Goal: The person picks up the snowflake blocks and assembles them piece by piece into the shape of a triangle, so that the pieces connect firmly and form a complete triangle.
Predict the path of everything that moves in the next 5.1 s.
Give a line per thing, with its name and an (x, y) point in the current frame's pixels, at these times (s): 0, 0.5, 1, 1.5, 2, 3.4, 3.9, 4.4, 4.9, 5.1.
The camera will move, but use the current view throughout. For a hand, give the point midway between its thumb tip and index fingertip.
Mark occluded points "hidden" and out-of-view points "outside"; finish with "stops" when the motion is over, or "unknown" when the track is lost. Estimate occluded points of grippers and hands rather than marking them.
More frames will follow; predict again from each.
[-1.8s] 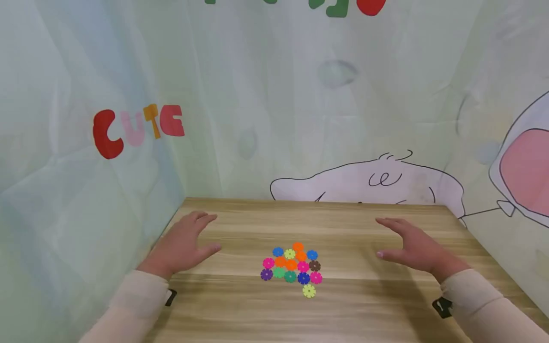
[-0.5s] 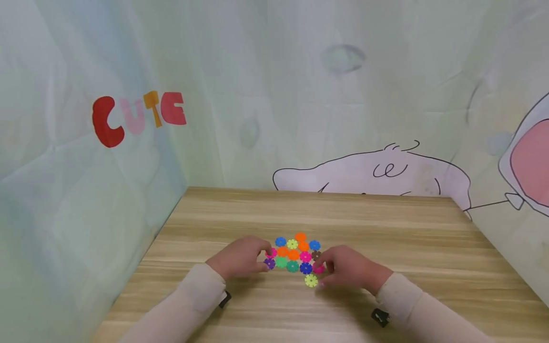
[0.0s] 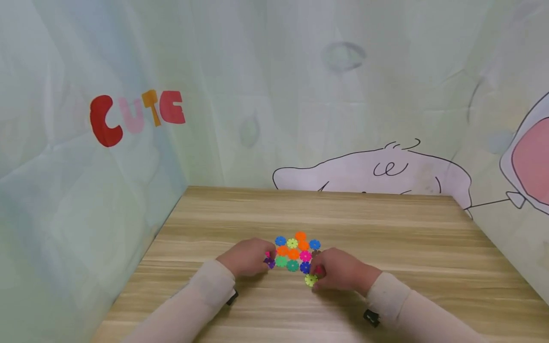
purple snowflake block: (270, 263) (270, 263) (271, 263) (271, 266) (276, 259) (280, 249) stops
yellow snowflake block: (311, 280) (310, 279) (310, 280) (311, 279) (304, 269) (295, 251) stops
left hand: (261, 264) (261, 263) (262, 263) (261, 264) (268, 258) (271, 249) stops
right hand: (302, 282) (302, 278) (303, 278) (302, 279) (292, 267) (284, 251) stops

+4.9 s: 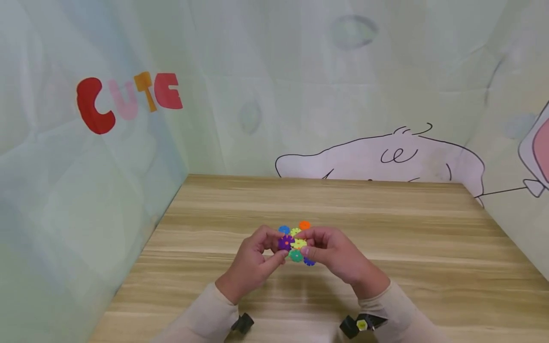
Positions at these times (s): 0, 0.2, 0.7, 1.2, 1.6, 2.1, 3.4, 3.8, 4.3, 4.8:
pink snowflake block: (323, 258) (323, 258) (323, 258) (323, 258) (323, 258) (323, 256) (315, 243) (310, 239) stops
right hand: (288, 244) (288, 243) (288, 245) (303, 229) (314, 244) (311, 257) (302, 241) (298, 237) stops

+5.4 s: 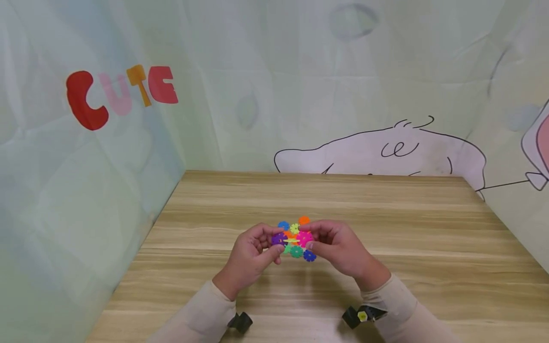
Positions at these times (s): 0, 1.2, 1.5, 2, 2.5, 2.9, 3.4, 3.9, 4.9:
purple snowflake block: (280, 240) (267, 248) (266, 247) (266, 247) (266, 247) (265, 246) (263, 246) (265, 247) (267, 251)
yellow snowflake block: (292, 240) (278, 246) (277, 245) (277, 245) (277, 246) (276, 245) (274, 244) (277, 245) (278, 250)
pink snowflake block: (305, 239) (291, 244) (289, 242) (289, 242) (289, 243) (288, 242) (287, 241) (289, 242) (291, 248)
brown snowflake block: (322, 241) (322, 241) (322, 241) (321, 239) (323, 245) (326, 250) (313, 234) (304, 237) (304, 246)
left hand: (275, 240) (282, 243) (281, 242) (281, 243) (281, 243) (280, 242) (279, 241) (281, 242) (283, 250)
right hand: (293, 236) (289, 231) (306, 225) (311, 241) (311, 247) (315, 253) (300, 235) (293, 239) (288, 247)

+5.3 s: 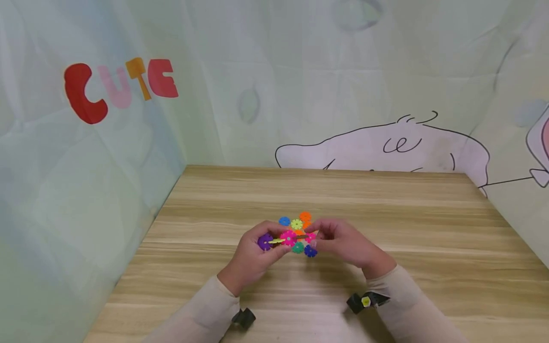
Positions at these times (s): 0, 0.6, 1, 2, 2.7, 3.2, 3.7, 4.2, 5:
purple snowflake block: (265, 242) (265, 241) (264, 241) (261, 237) (262, 238) (263, 240) (253, 227) (259, 213) (270, 213)
yellow snowflake block: (276, 241) (276, 240) (275, 239) (272, 235) (273, 236) (273, 239) (262, 228) (264, 222) (269, 221)
pink snowflake block: (288, 238) (288, 237) (287, 236) (284, 232) (284, 233) (285, 235) (276, 230) (272, 233) (271, 234)
brown snowflake block: (300, 236) (300, 237) (299, 235) (297, 230) (296, 231) (296, 234) (286, 233) (274, 244) hidden
dark blue snowflake block: (311, 251) (314, 255) (316, 258) (312, 225) (308, 230) (307, 232) (297, 236) (277, 254) (265, 257)
left hand: (281, 239) (280, 238) (279, 237) (274, 232) (276, 235) (277, 236) (257, 219) (252, 214) (261, 213)
right hand: (297, 237) (303, 256) (307, 258) (302, 223) (298, 230) (295, 232) (290, 236) (278, 252) (308, 228)

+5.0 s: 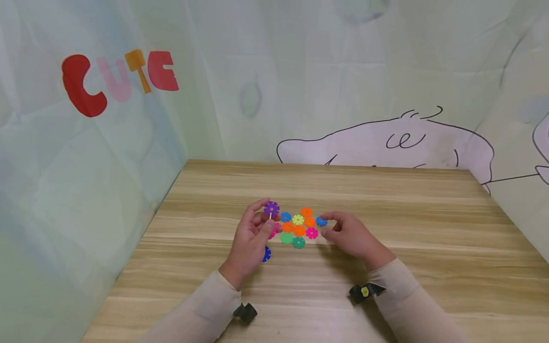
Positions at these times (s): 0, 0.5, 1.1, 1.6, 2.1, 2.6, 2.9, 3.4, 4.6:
purple snowflake block: (271, 209) (272, 211) (272, 211) (275, 212) (284, 220) (286, 224) (286, 224) (285, 221) (279, 216)
yellow snowflake block: (270, 217) (271, 219) (272, 220) (274, 221) (280, 229) (282, 232) (282, 233) (282, 230) (276, 224)
pink snowflake block: (273, 231) (273, 232) (272, 233) (276, 235) (281, 244) (282, 247) (282, 248) (281, 244) hidden
dark blue snowflake block: (266, 253) (266, 255) (267, 256) (267, 258) (269, 263) (269, 265) (269, 266) (271, 264) (268, 260)
light blue snowflake block: (322, 221) (322, 227) (326, 240) (325, 242) (302, 229) (300, 229) (299, 230) (296, 226) (290, 219)
left hand: (262, 209) (264, 210) (264, 211) (266, 213) (275, 221) (277, 225) (278, 226) (276, 222) (271, 217)
right hand: (310, 224) (313, 234) (315, 241) (312, 239) (291, 228) (289, 229) (286, 229) (289, 224) (303, 246)

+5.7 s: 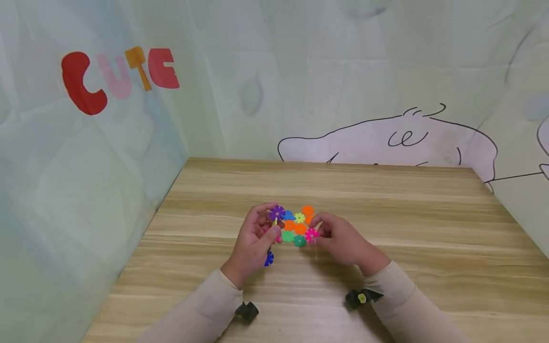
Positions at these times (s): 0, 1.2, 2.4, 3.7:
pink snowflake block: (312, 234) (306, 225) (299, 219) (292, 220)
teal snowflake block: (299, 241) (299, 241) (299, 241) (307, 255)
right hand: (301, 234) (296, 225) (294, 218) (297, 255)

